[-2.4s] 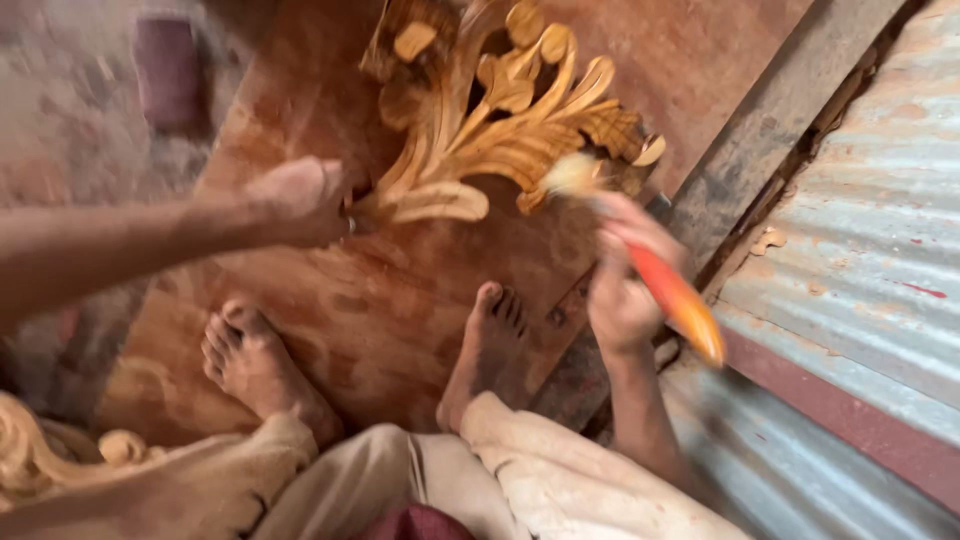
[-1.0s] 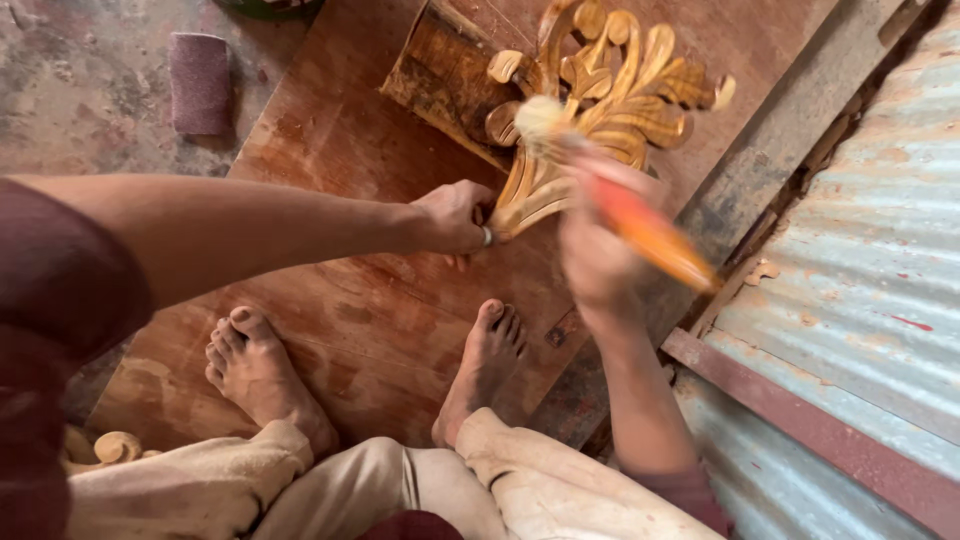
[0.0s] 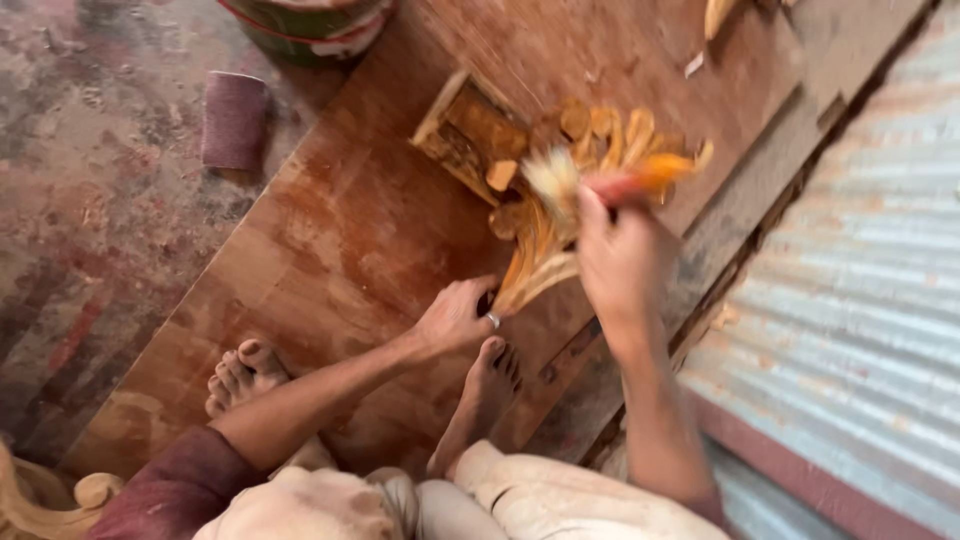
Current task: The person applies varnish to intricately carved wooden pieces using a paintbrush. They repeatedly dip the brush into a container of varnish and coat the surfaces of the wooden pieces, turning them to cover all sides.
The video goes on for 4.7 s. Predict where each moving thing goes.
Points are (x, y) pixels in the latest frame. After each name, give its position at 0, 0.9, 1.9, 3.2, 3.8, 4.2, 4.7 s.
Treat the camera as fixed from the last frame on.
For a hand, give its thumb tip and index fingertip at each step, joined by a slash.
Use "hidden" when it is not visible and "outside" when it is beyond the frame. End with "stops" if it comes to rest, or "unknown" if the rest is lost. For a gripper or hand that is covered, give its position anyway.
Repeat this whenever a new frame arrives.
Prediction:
paintbrush with red-orange handle: (603, 185) (638, 302) (653, 316) (680, 194) (720, 156) (679, 181) (626, 188)
carved wooden leaf ornament: (578, 202) (582, 189) (577, 211) (560, 208) (561, 207) (558, 220) (547, 217)
left hand: (504, 304)/(499, 281) (501, 319)/(485, 316) (489, 308)/(475, 308) (460, 318)/(453, 314) (458, 319)/(450, 319) (463, 325)/(455, 324) (460, 328)/(453, 331)
right hand: (582, 177)/(591, 176) (587, 275)/(602, 273) (633, 298)/(632, 287) (672, 188)/(671, 187) (711, 145)/(697, 147) (666, 171)/(673, 166) (599, 183)/(602, 179)

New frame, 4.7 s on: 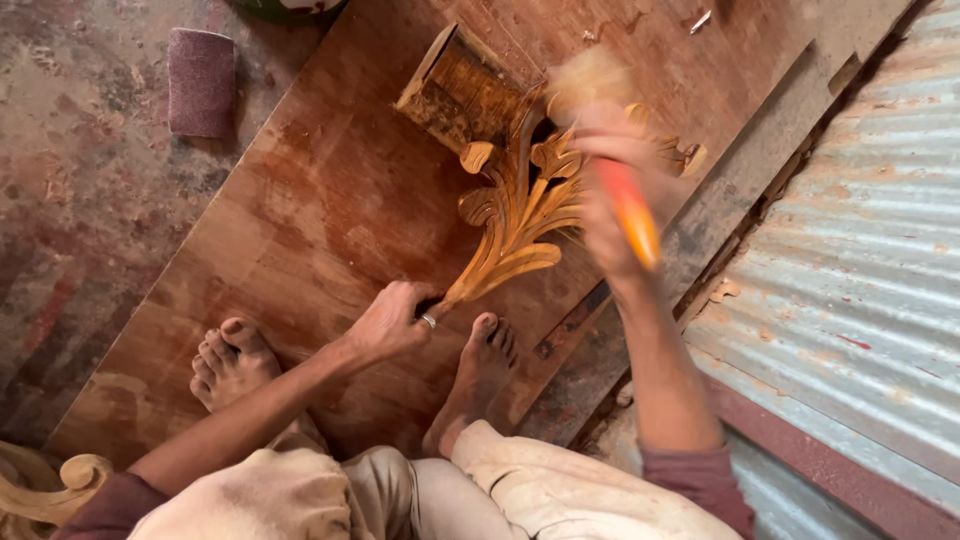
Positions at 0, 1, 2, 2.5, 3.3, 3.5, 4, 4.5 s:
paintbrush with red-orange handle: (615, 168) (600, 234) (786, 208) (663, 293) (576, 323) (579, 306) (563, 306) (579, 348)
carved wooden leaf ornament: (535, 195) (543, 197) (550, 198) (565, 178) (576, 162) (572, 168) (575, 164) (580, 160)
left hand: (448, 315)/(441, 318) (450, 316)/(441, 318) (449, 319)/(439, 325) (449, 284)/(452, 289) (456, 264)/(451, 281) (452, 267)/(449, 281) (454, 265)/(466, 267) (468, 287)/(479, 284)
right hand: (586, 163)/(588, 158) (577, 237)/(569, 240) (771, 188)/(773, 187) (633, 270)/(637, 266) (556, 298)/(556, 296) (560, 270)/(551, 270) (541, 298)/(547, 289) (552, 334)/(555, 339)

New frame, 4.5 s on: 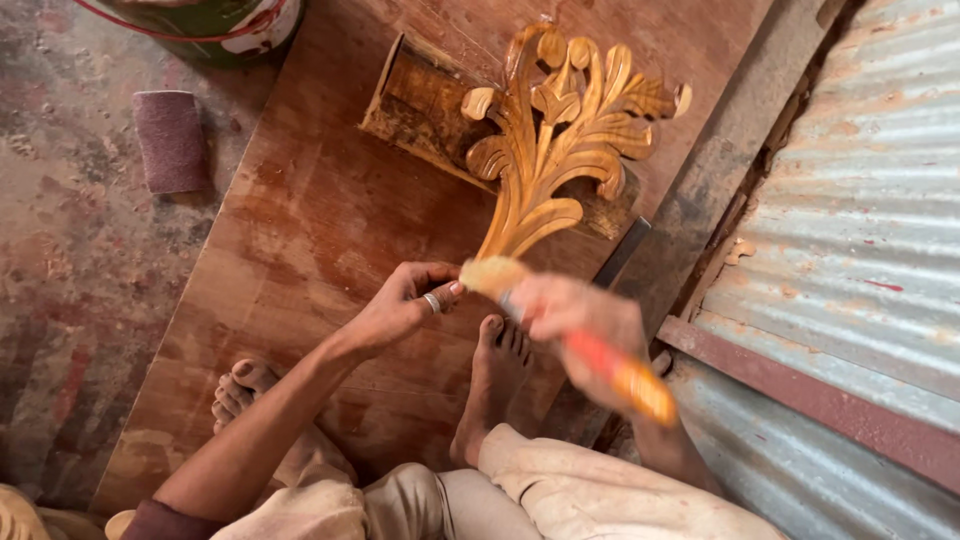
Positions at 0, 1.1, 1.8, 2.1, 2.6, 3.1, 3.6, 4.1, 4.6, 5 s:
paintbrush with red-orange handle: (570, 337) (592, 302) (653, 238) (539, 323) (548, 305) (584, 215) (595, 175) (568, 169) (583, 159) (603, 144)
carved wooden leaf ornament: (555, 143) (563, 134) (559, 145) (564, 142) (556, 131) (518, 179) (513, 192) (510, 194) (509, 201) (513, 211)
left hand: (459, 288)/(472, 282) (470, 288)/(466, 270) (462, 291)/(459, 280) (461, 284)/(456, 272) (470, 272)/(473, 271) (431, 312)/(433, 302) (426, 316)/(424, 303) stops
right hand: (542, 327)/(544, 332) (560, 297)/(558, 297) (633, 221)/(634, 220) (517, 305)/(518, 301) (517, 305)/(519, 297) (551, 235)/(552, 230) (589, 171)/(592, 161) (570, 171)/(571, 166) (574, 156)/(571, 154) (560, 127)/(559, 116)

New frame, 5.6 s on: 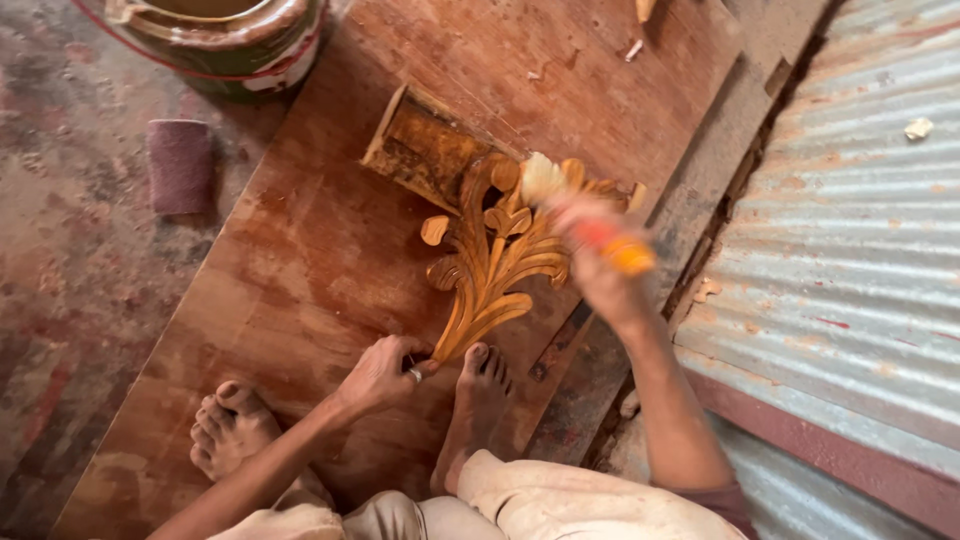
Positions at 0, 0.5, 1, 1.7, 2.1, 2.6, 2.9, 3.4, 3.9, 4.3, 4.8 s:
paintbrush with red-orange handle: (585, 222) (655, 240) (731, 257) (649, 269) (665, 286) (690, 292) (661, 272) (661, 266) (675, 286) (673, 282) (689, 273)
right hand: (565, 231)/(564, 226) (704, 261)/(641, 250) (712, 241)/(720, 238) (651, 260)/(654, 258) (651, 261)/(655, 262) (667, 274)/(668, 269) (641, 261)/(645, 260) (655, 260)/(657, 255) (662, 267)/(670, 264) (651, 259)/(658, 253) (670, 258)/(672, 253)

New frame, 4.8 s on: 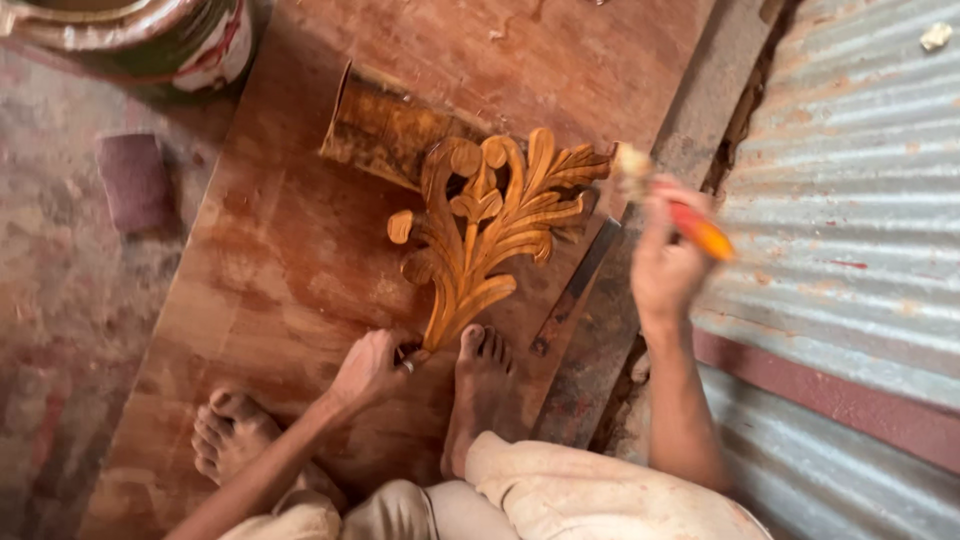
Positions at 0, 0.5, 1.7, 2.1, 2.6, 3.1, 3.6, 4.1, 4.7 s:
paintbrush with red-orange handle: (675, 207) (623, 239) (558, 302) (695, 280) (679, 242) (669, 226) (660, 187) (634, 105) (437, 166)
carved wooden leaf ornament: (485, 225) (489, 216) (490, 214) (469, 165) outside outside outside stops
left hand: (422, 349)/(414, 342) (423, 344)/(416, 337) (431, 352)/(433, 354) (423, 330)/(430, 327) outside outside outside outside outside
right hand: (653, 193)/(655, 188) (609, 226)/(616, 219) (533, 295)/(533, 287) (670, 271)/(684, 259) (665, 230)/(671, 225) (651, 217)/(658, 210) (634, 200)/(640, 193) (644, 87)/(638, 69) (466, 171)/(436, 166)

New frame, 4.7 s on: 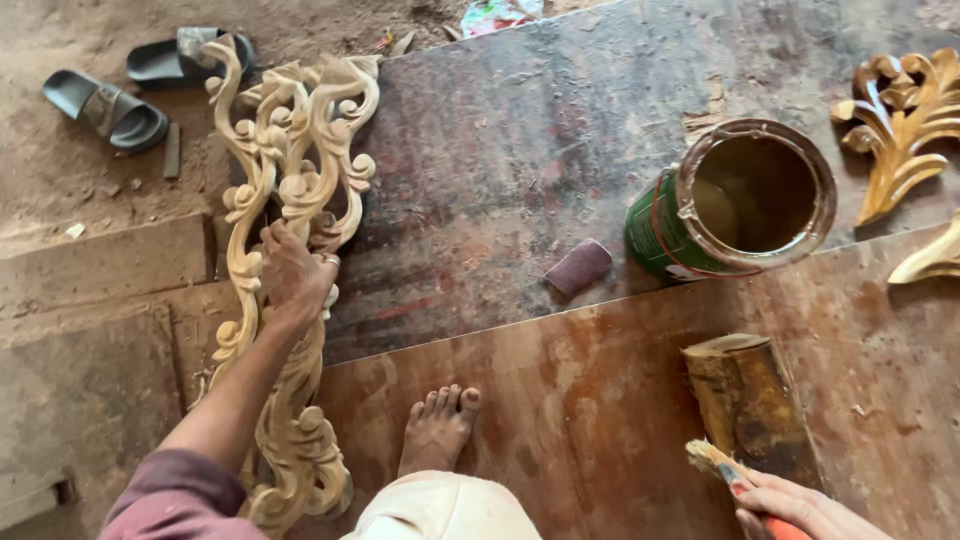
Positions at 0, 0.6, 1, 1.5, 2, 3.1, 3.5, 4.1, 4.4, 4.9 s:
paintbrush with red-orange handle: (750, 495) (940, 519) (959, 321) (691, 185) (803, 347) (805, 351) (944, 393) outside outside outside
long wavy carved wooden scroll: (293, 285) (475, 431) (551, 363) (532, 324) (548, 335) (545, 331) (537, 335) (704, 336) (665, 364) (640, 327)
left hand: (335, 257)/(284, 224) (521, 468)/(554, 425) (562, 409)/(601, 380) (522, 375)/(550, 338) (519, 334)/(561, 312) (527, 324)/(565, 303) (525, 331)/(554, 323) (694, 321)/(733, 338) (653, 354)/(689, 364) (629, 334)/(630, 319)
right hand: (765, 523)/(751, 495) (905, 519)/(917, 495) (941, 321)/outside (677, 208)/(682, 196) (816, 382)/(800, 368) (800, 389)/(789, 380) (951, 408)/outside outside outside outside

